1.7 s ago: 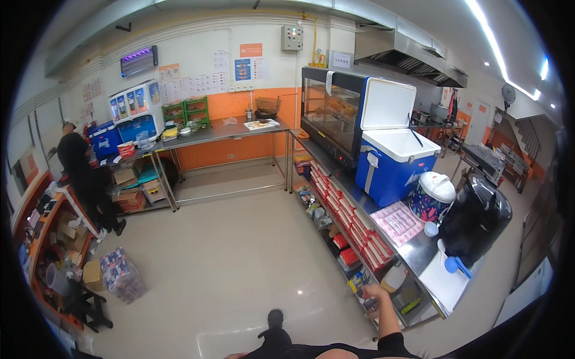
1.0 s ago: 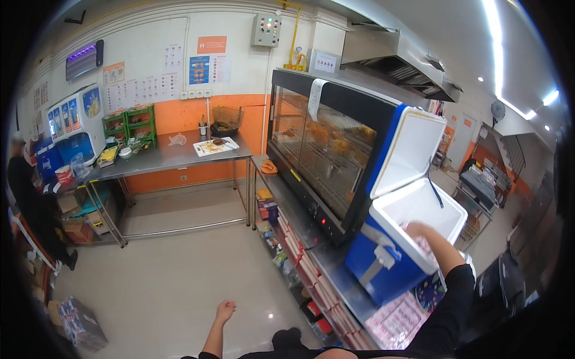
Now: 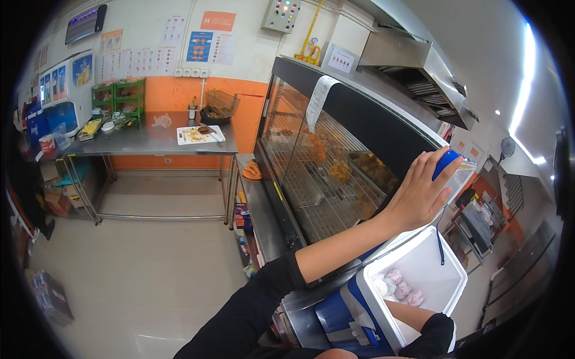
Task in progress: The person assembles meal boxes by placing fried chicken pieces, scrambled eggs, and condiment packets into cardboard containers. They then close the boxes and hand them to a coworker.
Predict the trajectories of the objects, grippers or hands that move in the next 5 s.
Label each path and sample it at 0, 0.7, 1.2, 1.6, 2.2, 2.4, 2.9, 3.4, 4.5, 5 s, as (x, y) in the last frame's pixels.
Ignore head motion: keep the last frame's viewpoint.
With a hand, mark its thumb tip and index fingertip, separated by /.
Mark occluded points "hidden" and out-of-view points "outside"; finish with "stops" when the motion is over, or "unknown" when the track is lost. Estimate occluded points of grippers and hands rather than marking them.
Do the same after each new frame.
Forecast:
blue cooler lid: (442, 187) (434, 265) (427, 281) (427, 281) hidden hidden hidden hidden hidden hidden
white wrapped rice ball: hidden hidden hidden hidden (192, 169) (159, 152) (133, 136) stops
paper order receipt: (317, 102) (317, 102) (324, 102) (303, 103) (121, 231) (106, 198) (106, 146) (98, 151) (103, 148) (99, 140)
left hand: (448, 193)/(458, 157) (449, 332)/(462, 333) (331, 118)/(323, 105) (309, 106)/(307, 96) (118, 222)/(115, 218) (104, 194)/(98, 190) (105, 145)/(104, 141) (100, 154)/(102, 148) (103, 146)/(103, 141) (102, 138)/(103, 134)
right hand: (347, 301)/(350, 293) (449, 323)/(450, 310) unknown

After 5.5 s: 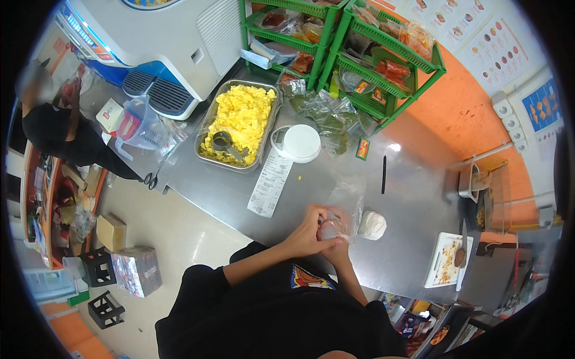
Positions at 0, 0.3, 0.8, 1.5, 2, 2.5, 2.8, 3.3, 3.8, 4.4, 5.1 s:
clear plastic glove: (341, 215) (336, 218) (339, 253) (352, 344) outside (367, 358) hidden hidden hidden hidden hidden
blue and orange cardboard meal box: hidden hidden hidden hidden (411, 332) (411, 332) (403, 325) (411, 325) (406, 347) (347, 245) (333, 220)
left hand: (330, 231)/(326, 221) (324, 241)/(325, 236) (339, 270)/(339, 265) (344, 350)/(345, 348) outside (359, 353)/(357, 353) (393, 324)/(405, 314) (399, 315)/(409, 314) (387, 341)/(397, 341) (328, 223)/(332, 215) (316, 215)/(320, 204)
right hand: (324, 228)/(326, 222) (332, 226)/(333, 213) (367, 243)/(344, 228) (364, 342)/(355, 327) outside/(360, 349) (370, 357)/(363, 348) (357, 345)/(350, 336) (356, 346)/(353, 340) (377, 334)/(384, 329) (325, 253)/(324, 247) (351, 216)/(371, 207)

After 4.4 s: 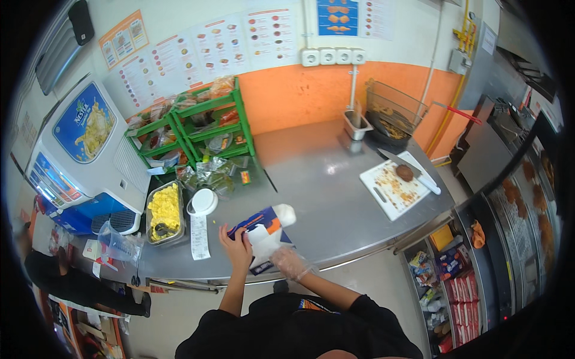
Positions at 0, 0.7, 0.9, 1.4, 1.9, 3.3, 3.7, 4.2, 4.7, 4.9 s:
white wrapped rice ball: (285, 215) (287, 219) (294, 214) (245, 227) (253, 236) (240, 233) stops
blue and orange cardboard meal box: (261, 239) (245, 232) (241, 225) (238, 213) (245, 216) (238, 221) stops
green sauce packet: hidden hidden hidden hidden hidden hidden hidden (242, 176) (249, 177) (256, 208)
left hand: (245, 236)/(242, 229) (242, 240)/(240, 231) (240, 237)/(238, 225) (240, 229)/(235, 212) (244, 232)/(239, 212) (218, 236)/(225, 220) (151, 138)/(152, 130) (167, 123)/(162, 125) (169, 119)/(165, 124) (163, 122)/(163, 122)
right hand: (276, 265)/(272, 261) (278, 227)/(290, 210) (287, 212)/(296, 206) (243, 235)/(251, 223) (265, 244)/(256, 230) (221, 183)/(220, 176) (224, 179)/(227, 176) (233, 170)/(238, 173) (247, 176)/(247, 175) (255, 204)/(253, 206)

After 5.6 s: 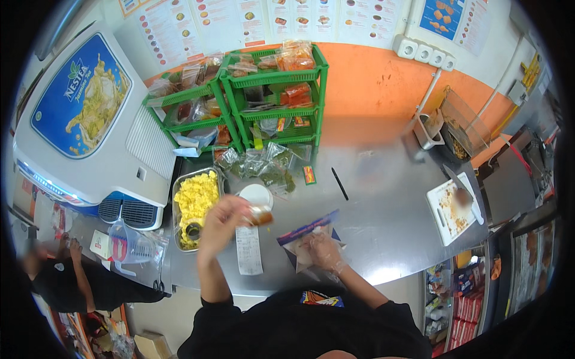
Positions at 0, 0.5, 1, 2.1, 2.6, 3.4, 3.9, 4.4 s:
blue and orange cardboard meal box: (311, 242) (318, 246) (319, 246) (322, 254) (331, 250) (342, 241) (369, 236) (369, 236)
brown sauce packet: (258, 216) (300, 247) (302, 256) hidden (313, 250) (333, 245) (345, 242) (345, 242)
round brown fried patty: (462, 197) (462, 197) (462, 197) (462, 197) (462, 197) (462, 197) (457, 196) (442, 205)
left hand: (242, 211)/(245, 206) (302, 246)/(302, 243) (299, 257)/(295, 253) (304, 257)/(301, 245) (314, 255)/(312, 242) (311, 246)/(310, 231) (341, 258)/(326, 254) (425, 251)/(416, 246)
right hand: (308, 248)/(307, 243) (321, 247)/(320, 241) (316, 247)/(315, 239) (312, 257)/(311, 252) (320, 256)/(317, 246) (326, 250)/(323, 242) (456, 205)/(459, 191) (443, 213)/(445, 195)

